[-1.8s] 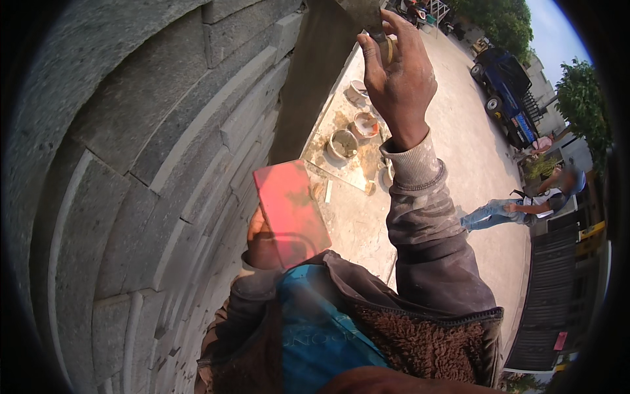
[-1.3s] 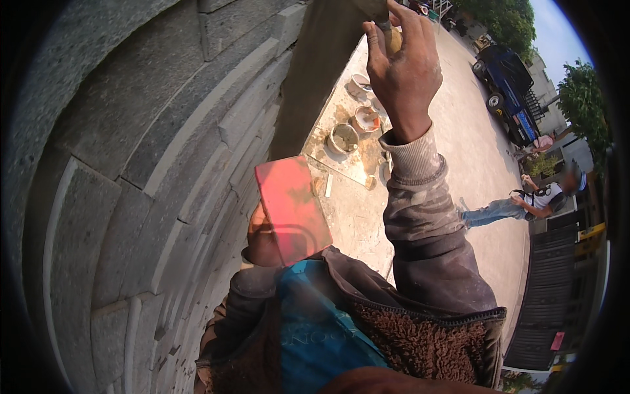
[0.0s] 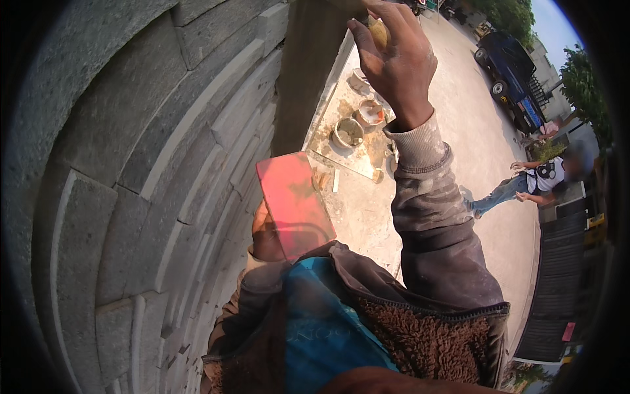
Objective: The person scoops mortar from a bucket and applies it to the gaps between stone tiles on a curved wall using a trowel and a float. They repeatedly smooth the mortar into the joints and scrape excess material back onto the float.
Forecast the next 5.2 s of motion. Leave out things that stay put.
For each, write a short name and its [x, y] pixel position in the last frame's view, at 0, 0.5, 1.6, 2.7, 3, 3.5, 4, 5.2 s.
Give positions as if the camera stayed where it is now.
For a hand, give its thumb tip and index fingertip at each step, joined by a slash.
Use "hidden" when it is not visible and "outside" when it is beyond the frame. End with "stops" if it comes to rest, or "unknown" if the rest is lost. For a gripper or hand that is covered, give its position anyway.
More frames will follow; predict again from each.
red plastic float: [295, 205] [278, 177] [309, 183] [300, 165] [309, 177] [281, 207] [275, 216] [277, 228]
metal scraper trowel with wooden handle: [364, 10] [338, 167] [370, 12] [334, 152] [388, 42] [322, 19] [314, 15] [322, 28]
left hand: [268, 216]/[286, 182] [270, 188]/[282, 160] [285, 182]/[305, 166] [284, 179]/[291, 154] [287, 174]/[306, 156] [248, 204]/[272, 190] [238, 217]/[263, 207] [249, 220]/[273, 217]
right hand: [360, 19]/outside [358, 168]/[350, 163] [374, 19]/outside [366, 152]/[350, 147] [387, 89]/[402, 53] [306, 45]/[331, 30] [297, 34]/[318, 25] [309, 43]/[333, 36]

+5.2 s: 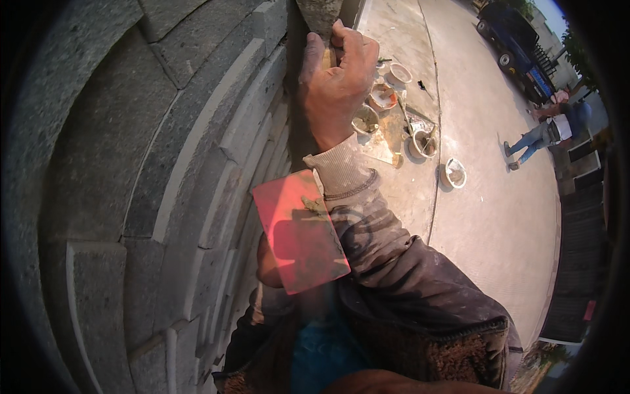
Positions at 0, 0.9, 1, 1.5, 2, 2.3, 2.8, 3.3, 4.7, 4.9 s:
red plastic float: [300, 231] [315, 227] [320, 225] [312, 198] [308, 195] [312, 197] [330, 212] [329, 205] [329, 198] [328, 196]
metal scraper trowel with wooden handle: [322, 20] outside outside [401, 54] [378, 154] [392, 124] outside hidden outside outside
left hand: [272, 225]/[296, 221] [274, 226]/[314, 205] [276, 222]/[314, 203] [284, 220]/[297, 180] [288, 231]/[284, 187] [295, 231]/[287, 189] [310, 245]/[305, 195] [306, 241]/[306, 190] [302, 223]/[305, 182] [298, 229]/[303, 181]
right hand: [310, 38]/[335, 27] [379, 2]/outside [377, 0]/outside [421, 83]/[422, 60] [405, 174]/[408, 153] [422, 143]/[426, 131] outside outside outside outside

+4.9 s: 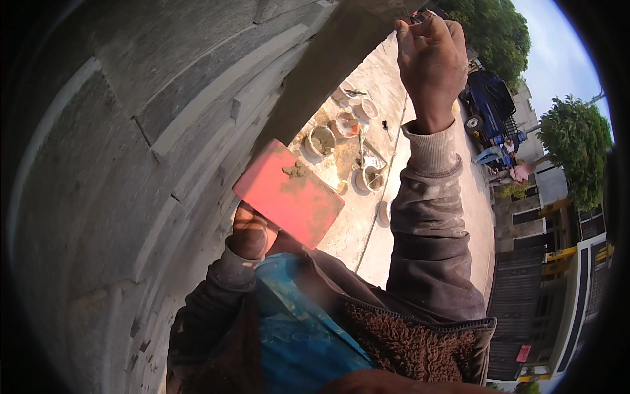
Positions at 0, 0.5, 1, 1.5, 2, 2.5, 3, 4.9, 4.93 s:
red plastic float: [288, 193] [284, 192] [286, 194] [261, 209] [255, 224] [255, 222] [245, 226] [268, 194] [261, 192]
metal scraper trowel with wooden handle: [392, 14] [394, 14] [400, 11] [352, 36] [359, 30] [356, 25] [351, 32] [311, 169] [308, 169]
left hand: [256, 216]/[266, 175] [258, 217]/[264, 175] [252, 212]/[264, 179] [237, 214]/[249, 188] [227, 237]/[233, 208] [222, 239]/[235, 211] [228, 246]/[224, 212] [256, 194]/[282, 178] [254, 197]/[277, 182]
right hand: [395, 24]/[417, 31] [402, 27]/[419, 36] [402, 19]/[421, 31] [345, 49]/[355, 51] [366, 30]/[367, 36] [366, 21]/[366, 25] [355, 30]/[361, 40] [323, 174]/[324, 171] [322, 175]/[324, 173]

